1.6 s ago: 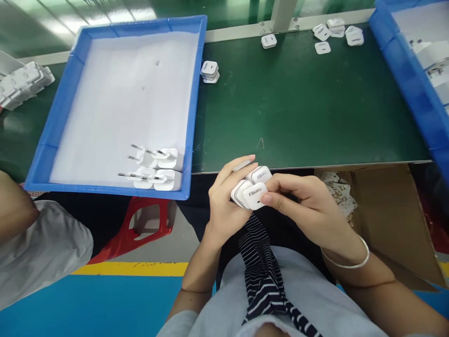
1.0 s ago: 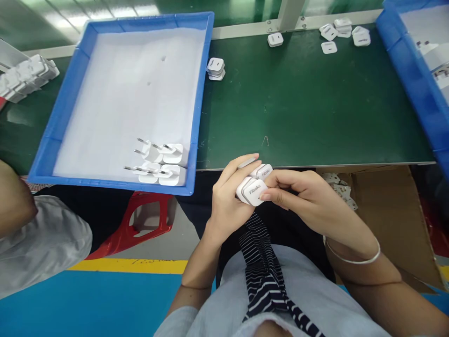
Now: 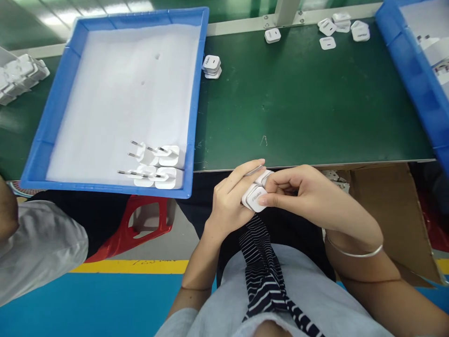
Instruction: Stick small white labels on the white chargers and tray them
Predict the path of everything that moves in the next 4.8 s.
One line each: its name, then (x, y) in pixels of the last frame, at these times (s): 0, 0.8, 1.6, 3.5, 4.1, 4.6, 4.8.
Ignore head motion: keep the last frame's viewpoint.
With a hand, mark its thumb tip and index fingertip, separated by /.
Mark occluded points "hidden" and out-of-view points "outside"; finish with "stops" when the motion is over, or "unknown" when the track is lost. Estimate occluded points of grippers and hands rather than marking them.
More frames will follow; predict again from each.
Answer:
pair of white chargers: (257, 191) (252, 187) (254, 188) hidden (148, 165) stops
pair of white chargers: hidden hidden hidden hidden (429, 132) (295, 139) (283, 145)
thin stack of white labels: (253, 169) (247, 166) (247, 164) hidden (389, 152) (275, 115) (270, 117)
small white label: (257, 198) (246, 193) (244, 193) hidden hidden hidden hidden
left hand: (267, 192)/(271, 173) (269, 190)/(267, 170) (279, 195)/(270, 168) (175, 142)/(158, 151) (362, 179)/outside (289, 150)/(295, 121) (287, 149)/(284, 136)
right hand: (257, 199)/(286, 209) (253, 193)/(296, 200) (290, 154)/(283, 177) outside (426, 155)/(433, 116) (294, 165)/(291, 134) (299, 155)/(306, 130)

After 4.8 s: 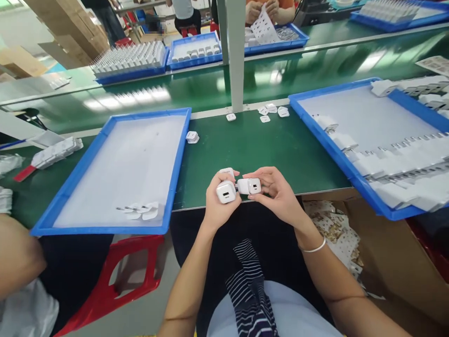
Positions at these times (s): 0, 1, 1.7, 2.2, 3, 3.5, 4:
pair of white chargers: (238, 189) (238, 204) (248, 198) (256, 197) stops
thin stack of white labels: (227, 171) (241, 186) (242, 179) (249, 179) (252, 180) stops
small white label: hidden (246, 187) (273, 173) (267, 193) (270, 196) stops
left hand: (242, 191)/(239, 183) (251, 224)/(251, 199) (264, 205)/(257, 185) (263, 199)/(262, 183) (263, 199)/(265, 185) (265, 200)/(267, 187) (266, 200)/(268, 186)
right hand: (249, 195)/(251, 178) (250, 197)/(250, 187) (275, 178)/(276, 191) (269, 195)/(276, 211) (272, 198)/(278, 212) (270, 199)/(283, 214) (267, 199)/(283, 213)

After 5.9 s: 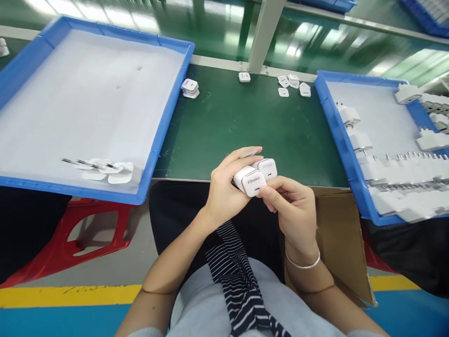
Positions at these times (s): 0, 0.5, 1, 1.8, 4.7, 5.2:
pair of white chargers: (255, 176) (255, 176) (257, 176) (255, 175) (117, 150) (117, 150)
thin stack of white labels: (249, 153) (252, 154) (254, 155) (249, 153) (225, 149) (265, 136)
left hand: (267, 182)/(267, 161) (266, 182)/(268, 162) (266, 180)/(269, 163) (272, 184)/(269, 164) (233, 164)/(234, 157) (258, 159)/(271, 139)
right hand: (258, 188)/(260, 201) (257, 188)/(264, 204) (258, 187)/(265, 204) (263, 184)/(267, 207) (359, 100)/(382, 99) (255, 171)/(258, 159)

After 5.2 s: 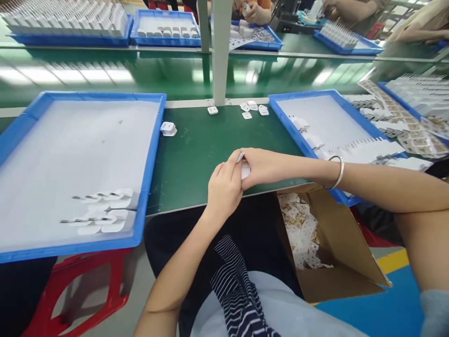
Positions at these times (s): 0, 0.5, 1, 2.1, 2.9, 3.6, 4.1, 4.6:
pair of white chargers: (244, 169) (215, 182) (232, 201) (243, 199) (248, 202) (246, 203) (244, 201) (242, 200)
thin stack of white labels: (240, 156) (219, 167) (235, 181) (229, 181) (237, 185) (238, 184) (235, 183) (233, 182)
small white label: hidden hidden (240, 180) (256, 194) (260, 195) (257, 197) (256, 196) (252, 194)
left hand: (240, 177)/(245, 158) (234, 199)/(232, 166) (251, 223)/(248, 184) (246, 198)/(245, 182) (252, 201)/(252, 185) (252, 200)/(253, 186) (250, 200)/(252, 185) (256, 201)/(250, 185)
right hand: (240, 188)/(239, 177) (238, 170)/(242, 174) (245, 183)/(248, 190) (262, 198)/(262, 207) (265, 198)/(268, 210) (262, 199)/(265, 213) (259, 197)/(265, 212) (256, 197)/(270, 215)

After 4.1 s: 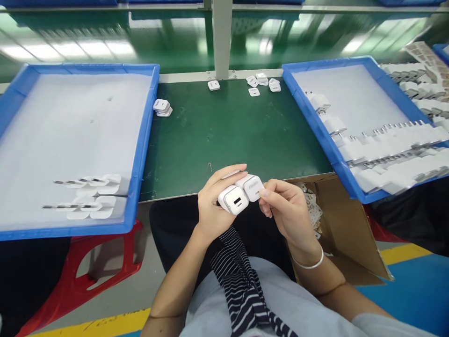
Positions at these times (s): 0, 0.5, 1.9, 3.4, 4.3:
pair of white chargers: (241, 194) (238, 192) (241, 198) (224, 179) (228, 189)
thin stack of white labels: (232, 173) (229, 171) (243, 177) (213, 159) (222, 169)
small white label: (254, 188) (250, 186) (252, 197) (235, 173) (239, 180)
small white label: hidden hidden (248, 178) (255, 172) (229, 195)
left hand: (248, 192)/(250, 176) (254, 194)/(248, 176) (260, 223)/(254, 190) (240, 183)/(234, 165) (238, 189)/(238, 172)
right hand: (258, 190)/(264, 206) (254, 189)/(269, 210) (256, 179)/(254, 184) (257, 175)/(257, 183) (234, 198)/(238, 206)

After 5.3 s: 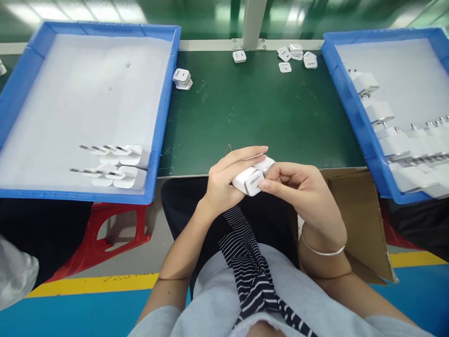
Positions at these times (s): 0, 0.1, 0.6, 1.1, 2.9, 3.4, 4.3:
pair of white chargers: (253, 176) (253, 176) (250, 170) (247, 166) (119, 124) (118, 122) (116, 109)
white charger: hidden hidden hidden hidden outside (420, 113) (292, 170)
thin stack of white labels: (254, 156) (254, 156) (250, 152) (243, 148) hidden hidden (274, 151)
small white label: (255, 183) (255, 182) (251, 177) (243, 172) hidden hidden hidden
left hand: (264, 178)/(271, 160) (263, 177)/(270, 160) (259, 172)/(265, 158) (262, 171)/(263, 153) (152, 103)/(112, 121) unknown
right hand: (257, 183)/(274, 195) (258, 183)/(274, 194) (251, 180)/(273, 190) (248, 177)/(277, 194) (229, 198)/(228, 197) outside (316, 176)/(318, 171)

